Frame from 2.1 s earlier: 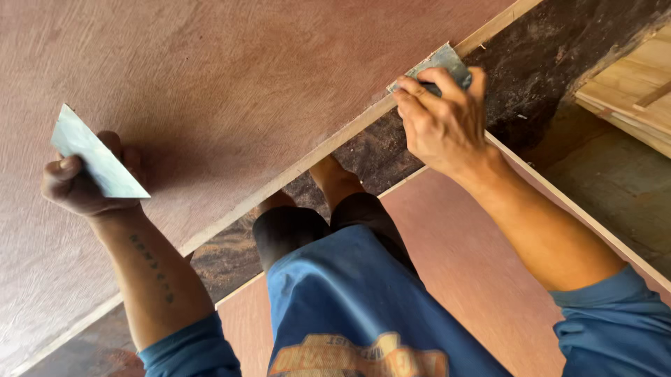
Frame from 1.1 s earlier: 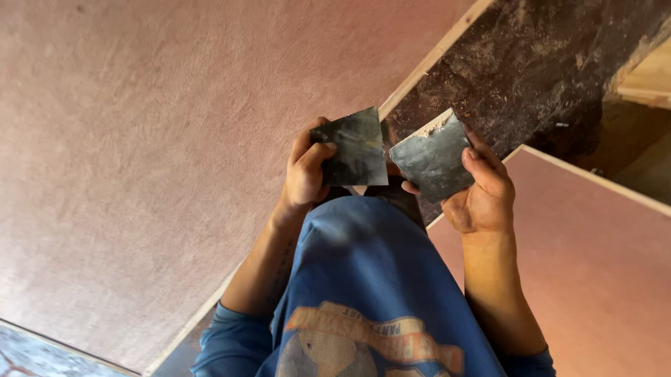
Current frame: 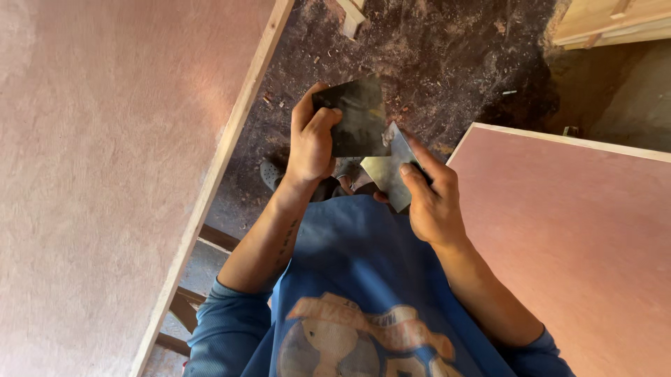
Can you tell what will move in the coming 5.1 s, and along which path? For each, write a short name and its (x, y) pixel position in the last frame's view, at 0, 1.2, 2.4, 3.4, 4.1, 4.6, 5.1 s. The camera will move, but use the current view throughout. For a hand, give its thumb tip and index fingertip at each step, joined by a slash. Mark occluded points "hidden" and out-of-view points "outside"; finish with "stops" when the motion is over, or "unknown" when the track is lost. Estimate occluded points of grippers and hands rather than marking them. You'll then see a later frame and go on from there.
flat metal scraper blade: (353, 117) (350, 44) outside outside outside outside outside
flat metal scraper blade: (392, 170) (405, 59) hidden hidden outside outside outside
left hand: (333, 109)/(339, 99) (358, 70)/(359, 46) (330, 22)/(323, 1) outside outside outside outside
right hand: (404, 167)/(398, 134) (409, 68)/(406, 44) outside outside outside outside outside

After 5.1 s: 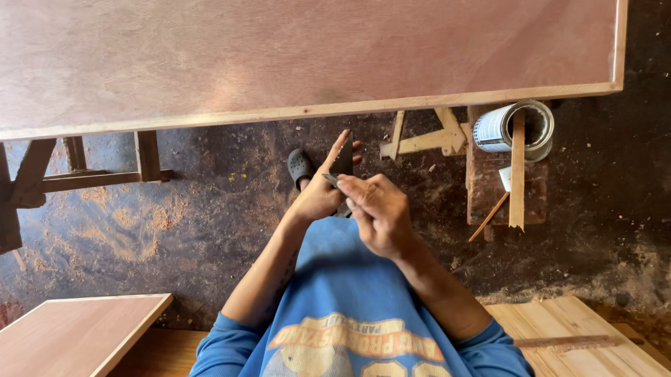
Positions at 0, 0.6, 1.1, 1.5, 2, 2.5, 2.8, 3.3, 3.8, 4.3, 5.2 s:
flat metal scraper blade: (343, 159) (345, 146) (346, 152) (309, 151) (324, 136) (342, 166) (341, 164) (336, 148) (320, 172) (320, 138) (276, 155)
flat metal scraper blade: (333, 181) (332, 172) (346, 184) (366, 179) (390, 174) (327, 219) (332, 213) (337, 188) (335, 161) (307, 170) (365, 160)
left hand: (348, 184)/(342, 128) (345, 183)/(346, 121) (345, 196)/(361, 156) (327, 169)/(330, 117) (332, 169)/(336, 111) (352, 207)/(356, 123) (366, 192)/(359, 126) (358, 182)/(345, 119) (335, 178)/(326, 120) (338, 174)/(328, 110) (265, 160)/(301, 123)
right hand: (353, 195)/(347, 178) (349, 185)/(342, 170) (353, 164)/(355, 155) (380, 158)/(401, 150) (395, 186)/(401, 182) (335, 237)/(324, 222) (342, 225)/(326, 209) (340, 195)/(328, 176) (335, 164)/(330, 142) (320, 193)/(301, 170) (363, 160)/(362, 145)

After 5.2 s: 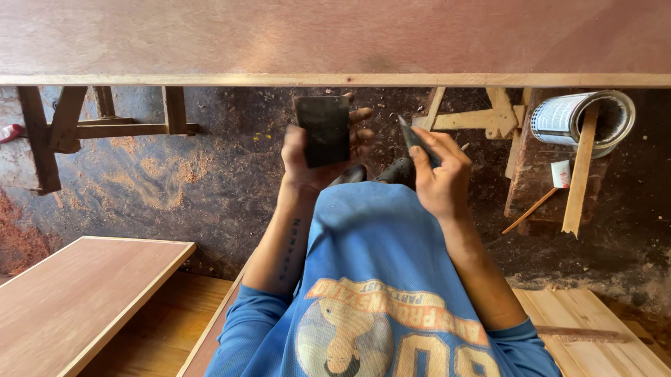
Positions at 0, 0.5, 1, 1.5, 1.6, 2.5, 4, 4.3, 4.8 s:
flat metal scraper blade: (323, 130) (370, 132) (350, 155) (337, 136) (356, 148) (392, 176) (399, 184) (436, 189) (388, 222)
flat metal scraper blade: (417, 143) (360, 178) (372, 153) (428, 118) (433, 111) (473, 184) (473, 211) (467, 206) (448, 56)
left hand: (313, 136)/(352, 96) (390, 168)/(388, 99) (365, 166)/(372, 107) (351, 158)/(351, 98) (364, 177)/(367, 120) (387, 205)/(404, 142) (395, 220)/(408, 153) (436, 209)/(445, 167) (393, 235)/(396, 197)
right hand: (414, 143)/(416, 126) (365, 200)/(349, 174) (373, 161)/(363, 140) (429, 116)/(439, 109) (445, 104)/(450, 106) (466, 171)/(477, 141) (490, 210)/(491, 209) (486, 203)/(483, 201) (465, 97)/(466, 96)

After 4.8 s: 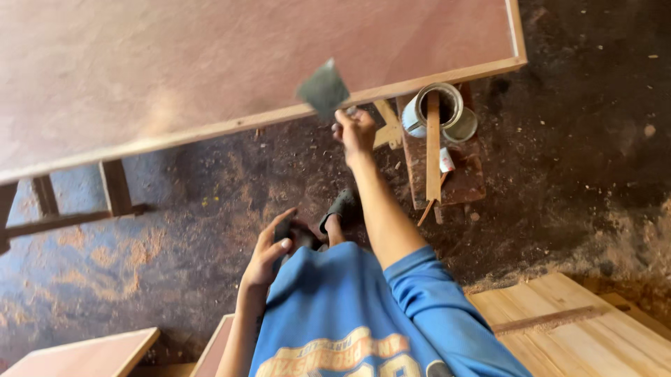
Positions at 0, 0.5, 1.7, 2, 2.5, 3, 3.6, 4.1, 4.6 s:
flat metal scraper blade: (282, 232) (290, 320) (365, 232) (281, 155) (240, 108) stops
flat metal scraper blade: (324, 89) (328, 66) (328, 66) (328, 66) (328, 66) (331, 68) (310, 82) (298, 145) (272, 186)
left hand: (288, 244)/(296, 212) (272, 325)/(291, 287) (345, 228)/(348, 235) (265, 143)/(268, 148) (204, 89)/(197, 87) (229, 164)/(227, 166) (274, 148)/(274, 161) (273, 134)/(286, 139) (263, 188)/(269, 186)
right hand: (339, 116)/(342, 116) (403, 293)/(409, 290) (521, 214)/(514, 206) (505, 165)/(504, 154) (454, 135)/(465, 116) (330, 88)/(331, 43) (321, 76)/(321, 62) (314, 155)/(318, 160) (452, 258)/(455, 256)

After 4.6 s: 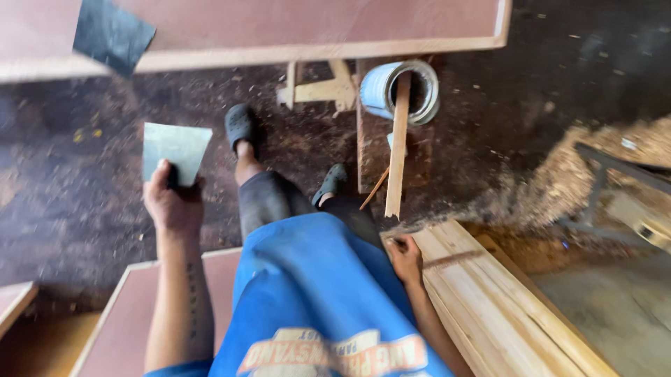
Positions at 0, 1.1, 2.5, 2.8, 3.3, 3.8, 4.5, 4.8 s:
flat metal scraper blade: (175, 153) (296, 111) (381, 67) (378, 68) (384, 54) (385, 56) (390, 66) (400, 62)
flat wooden stirring stick: (398, 145) (451, 146) (469, 82) (468, 84) (497, 82) (490, 92) (491, 95) (483, 103)
open metal can of filler: (398, 91) (398, 91) (423, 77) (423, 80) (427, 84) (424, 87) (427, 92) (429, 96)
left hand: (162, 159)/(171, 155) (298, 127)/(314, 125) (384, 64)/(387, 61) (384, 61)/(388, 57) (395, 60)/(395, 52) (393, 57)/(392, 54) (397, 65)/(397, 61) (404, 61)/(398, 54)
right hand: (382, 238)/(385, 234) (439, 145)/(445, 132) (455, 86)/(453, 81) (462, 90)/(457, 82) (492, 91)/(490, 80) (483, 97)/(479, 90) (486, 98)/(483, 94) (484, 102)/(477, 99)

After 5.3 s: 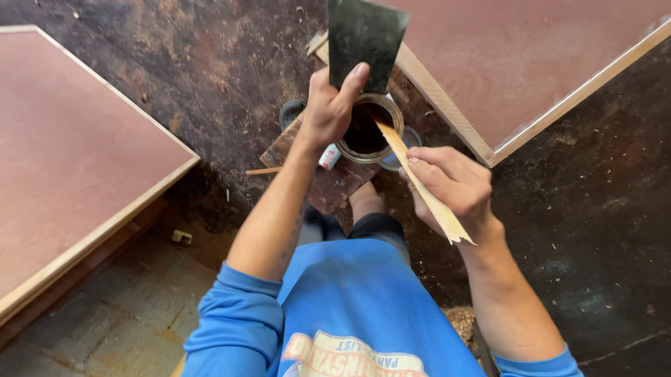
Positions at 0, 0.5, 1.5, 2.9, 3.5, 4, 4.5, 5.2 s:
flat metal scraper blade: (364, 44) (347, 56) (381, 96) (335, 85) (373, 101) (369, 102) (345, 86) (317, 46)
flat wooden stirring stick: (421, 178) (402, 174) (447, 190) (410, 218) (434, 208) (410, 201) (384, 198) (395, 199)
open metal can of filler: (367, 128) (371, 125) (390, 151) (364, 148) (372, 155) (367, 153) (356, 143) (348, 120)
left hand: (362, 65)/(370, 63) (347, 83)/(357, 77) (380, 114)/(389, 121) (350, 112)/(356, 106) (378, 115)/(381, 121) (371, 118)/(378, 123) (350, 103)/(358, 100) (323, 52)/(334, 62)
right hand: (405, 164)/(409, 159) (391, 148)/(390, 139) (429, 168)/(433, 163) (403, 192)/(411, 187) (416, 186)/(420, 183) (396, 187)/(401, 182) (383, 189)/(389, 181) (408, 217)/(421, 211)

